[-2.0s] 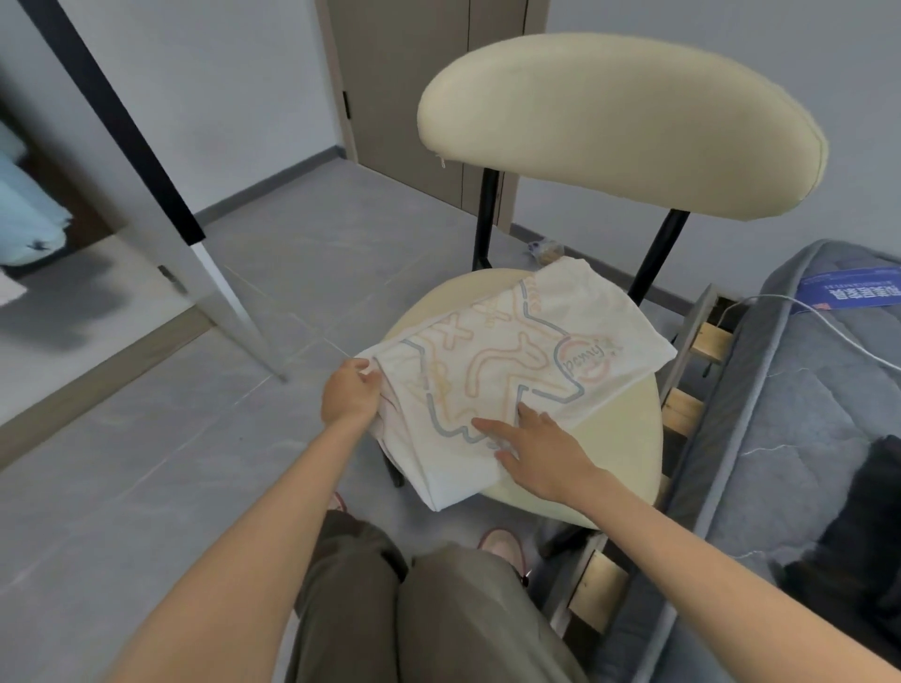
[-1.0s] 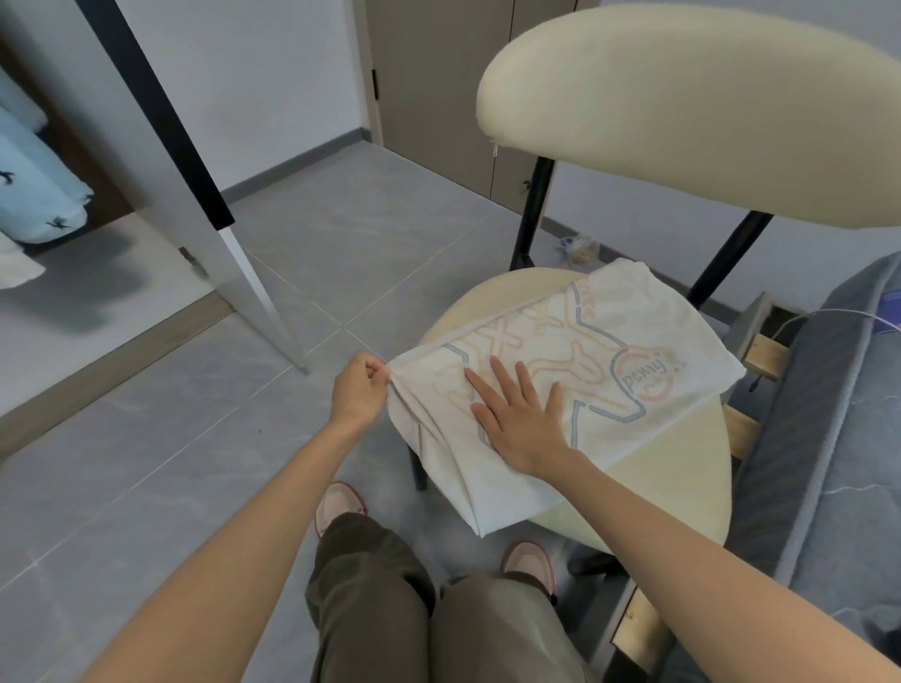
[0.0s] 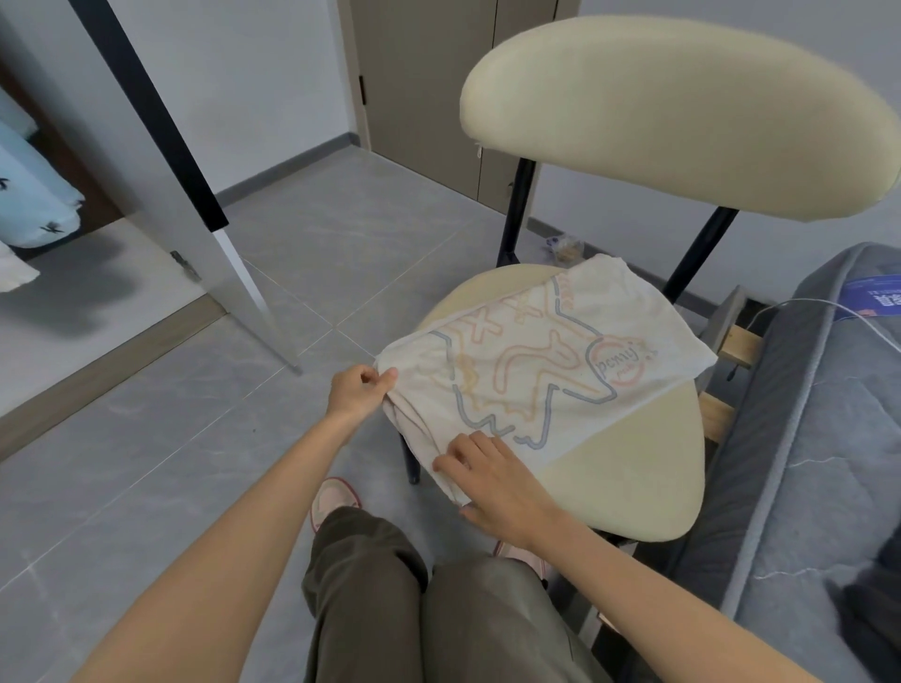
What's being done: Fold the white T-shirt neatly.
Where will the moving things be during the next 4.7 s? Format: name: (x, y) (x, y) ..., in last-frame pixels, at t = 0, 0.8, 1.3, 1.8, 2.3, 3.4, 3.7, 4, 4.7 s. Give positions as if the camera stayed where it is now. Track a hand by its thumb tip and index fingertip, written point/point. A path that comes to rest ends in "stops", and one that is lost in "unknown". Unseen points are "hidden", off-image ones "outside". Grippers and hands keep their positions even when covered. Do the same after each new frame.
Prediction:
white printed T-shirt: (542, 369) (556, 381) (631, 434) (681, 435) (640, 404) (648, 398) (640, 395) (643, 402) (604, 456)
left hand: (395, 370)/(381, 383) (429, 406)/(417, 421) (539, 518)/(537, 504) (594, 437)/(599, 451) (587, 387)/(548, 361) (596, 478)/(619, 421) (547, 434)/(609, 421) (553, 442)/(592, 428) (527, 389)/(514, 374)
right hand: (469, 510)/(448, 474) (557, 491)/(516, 481) (734, 573)/(678, 534) (784, 491)/(767, 490) (719, 430)/(714, 445) (650, 502)/(646, 440) (664, 504)/(656, 448) (716, 513)/(680, 457) (714, 437)/(728, 432)

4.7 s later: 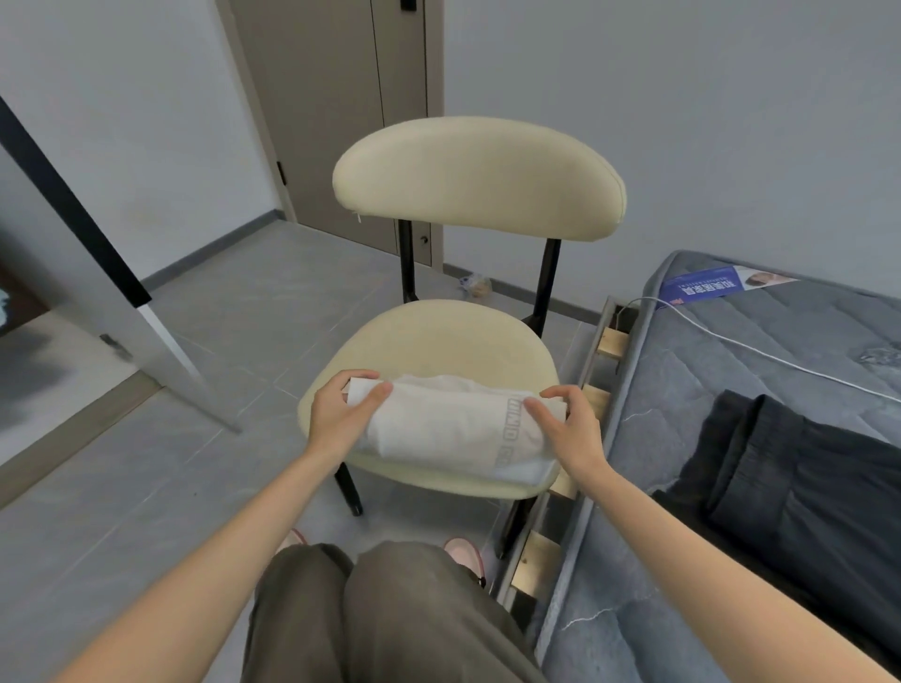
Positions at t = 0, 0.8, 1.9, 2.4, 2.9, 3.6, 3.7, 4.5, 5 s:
white printed T-shirt: (453, 425) (459, 412) (594, 401) (858, 474) (879, 499) (862, 512) (862, 513) (860, 526) (853, 525)
folded black trousers: (802, 500) (802, 500) (802, 500) (802, 500) (802, 500) (802, 500) (802, 500) (700, 609) (688, 616)
left hand: (388, 384)/(379, 376) (400, 374)/(389, 380) (535, 369)/(501, 375) (803, 456)/(757, 463) (885, 568)/(862, 550) (833, 477)/(794, 480) (834, 484)/(791, 460) (860, 484)/(739, 423) (841, 479)/(773, 485)
right hand: (526, 397)/(541, 394) (517, 396)/(541, 407) (669, 358)/(685, 376) outside outside outside outside outside outside

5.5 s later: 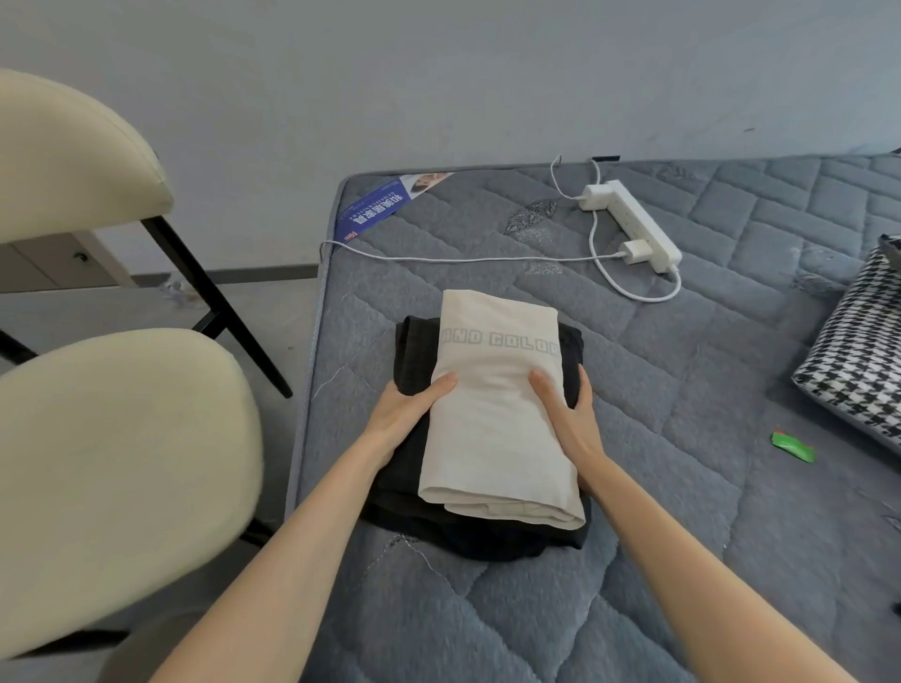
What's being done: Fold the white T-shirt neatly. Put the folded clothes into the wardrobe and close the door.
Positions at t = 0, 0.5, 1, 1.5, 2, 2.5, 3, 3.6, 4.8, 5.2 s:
white printed T-shirt: (498, 408) (452, 404) (178, 401) outside hidden hidden hidden hidden hidden hidden
folded black trousers: (472, 528) (434, 565) (152, 669) outside hidden hidden hidden hidden hidden hidden
left hand: (461, 377)/(441, 373) (392, 368)/(338, 340) outside outside unknown
right hand: (534, 369)/(575, 359) (498, 354)/(540, 331) (150, 321)/(277, 259) outside unknown

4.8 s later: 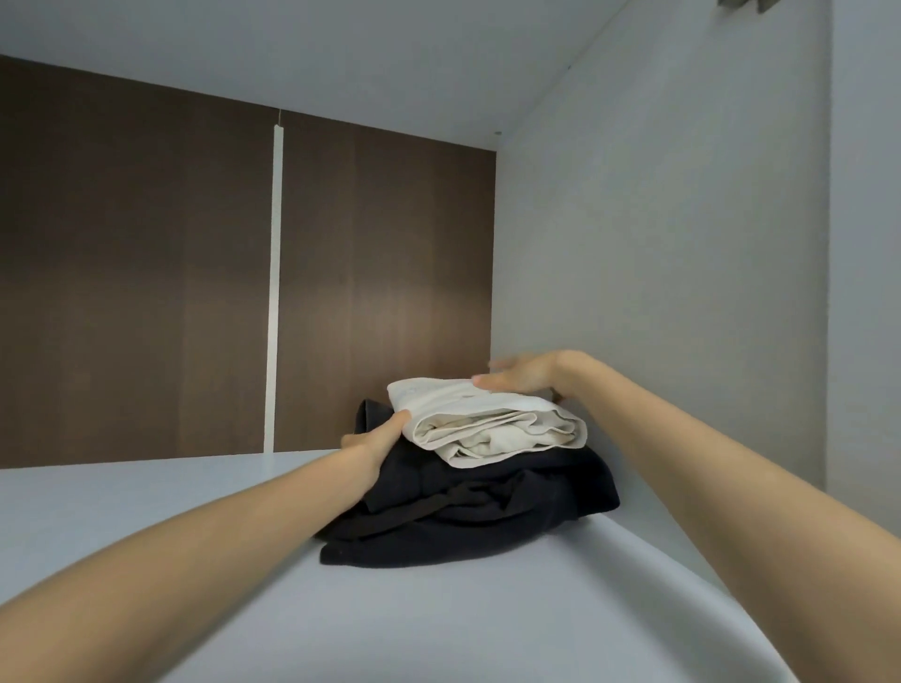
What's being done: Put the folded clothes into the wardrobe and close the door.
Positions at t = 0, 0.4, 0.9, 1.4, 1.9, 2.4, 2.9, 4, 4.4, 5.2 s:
white printed T-shirt: (481, 418) (454, 426) (466, 420) (464, 416) (493, 451) (493, 451) hidden hidden hidden hidden
folded black trousers: (465, 507) (453, 519) (473, 507) (458, 498) (501, 508) stops
left hand: (411, 407)/(366, 433) (409, 415)/(353, 425) (416, 405)/(365, 419) (374, 411)/(359, 396) outside unknown
right hand: (470, 376)/(489, 372) (459, 396)/(463, 422) (489, 401)/(469, 405) (485, 413)/(477, 393) outside/(244, 661) unknown

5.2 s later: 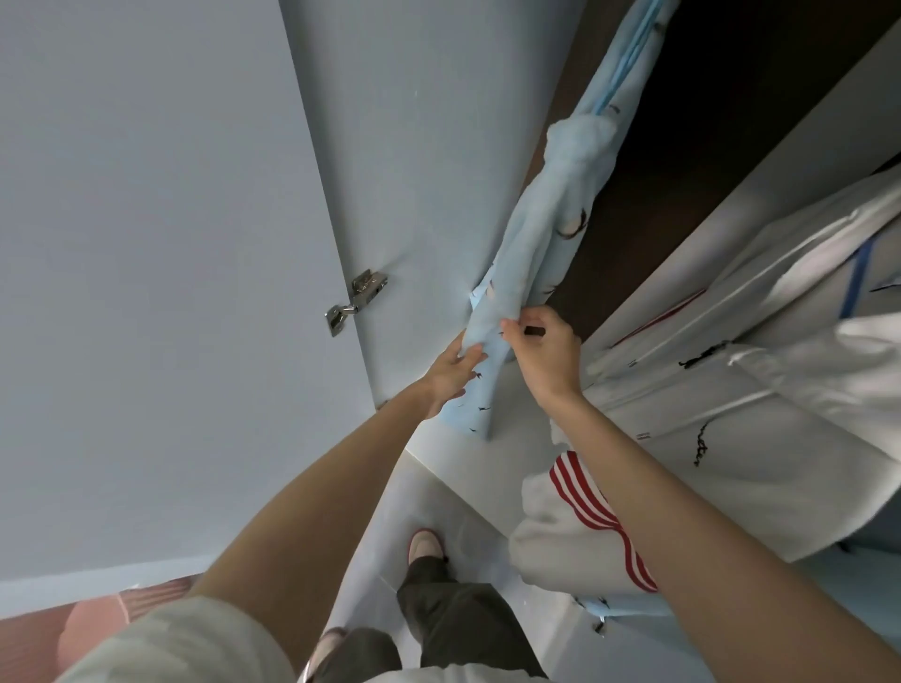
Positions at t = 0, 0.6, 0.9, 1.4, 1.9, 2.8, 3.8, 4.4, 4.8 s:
light blue bird-print pajama pants: (528, 253) (515, 288) (488, 328) (488, 328) (488, 328) (488, 328) hidden hidden hidden
plain white wardrobe door: (162, 296) (162, 296) (162, 296) (162, 296) (162, 296) (130, 212) (516, 178) (545, 118) (560, 75)
left hand: (484, 342)/(477, 333) (432, 414)/(421, 370) (305, 548)/(316, 473) outside unknown
right hand: (506, 321)/(513, 318) (490, 411)/(492, 412) (410, 583)/(410, 574) outside unknown

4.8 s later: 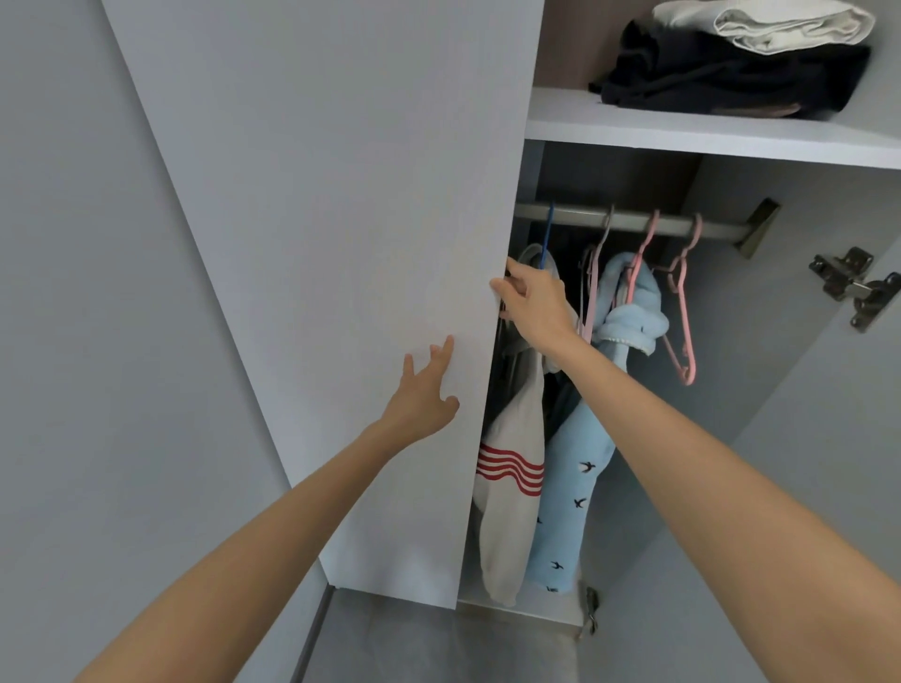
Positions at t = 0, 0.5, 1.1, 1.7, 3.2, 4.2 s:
plain white wardrobe door: (359, 275) (343, 258) (349, 254) stops
white wardrobe door with black handle: (824, 465) (824, 465) (824, 465) (824, 465) (834, 237) (732, 187)
left hand: (453, 395)/(444, 334) (445, 361)/(437, 297) (544, 410)/(557, 293) outside (560, 405)/(516, 341) (518, 303)/(448, 218)
right hand: (496, 281)/(489, 258) (529, 299)/(524, 280) (814, 454)/(798, 379) unknown

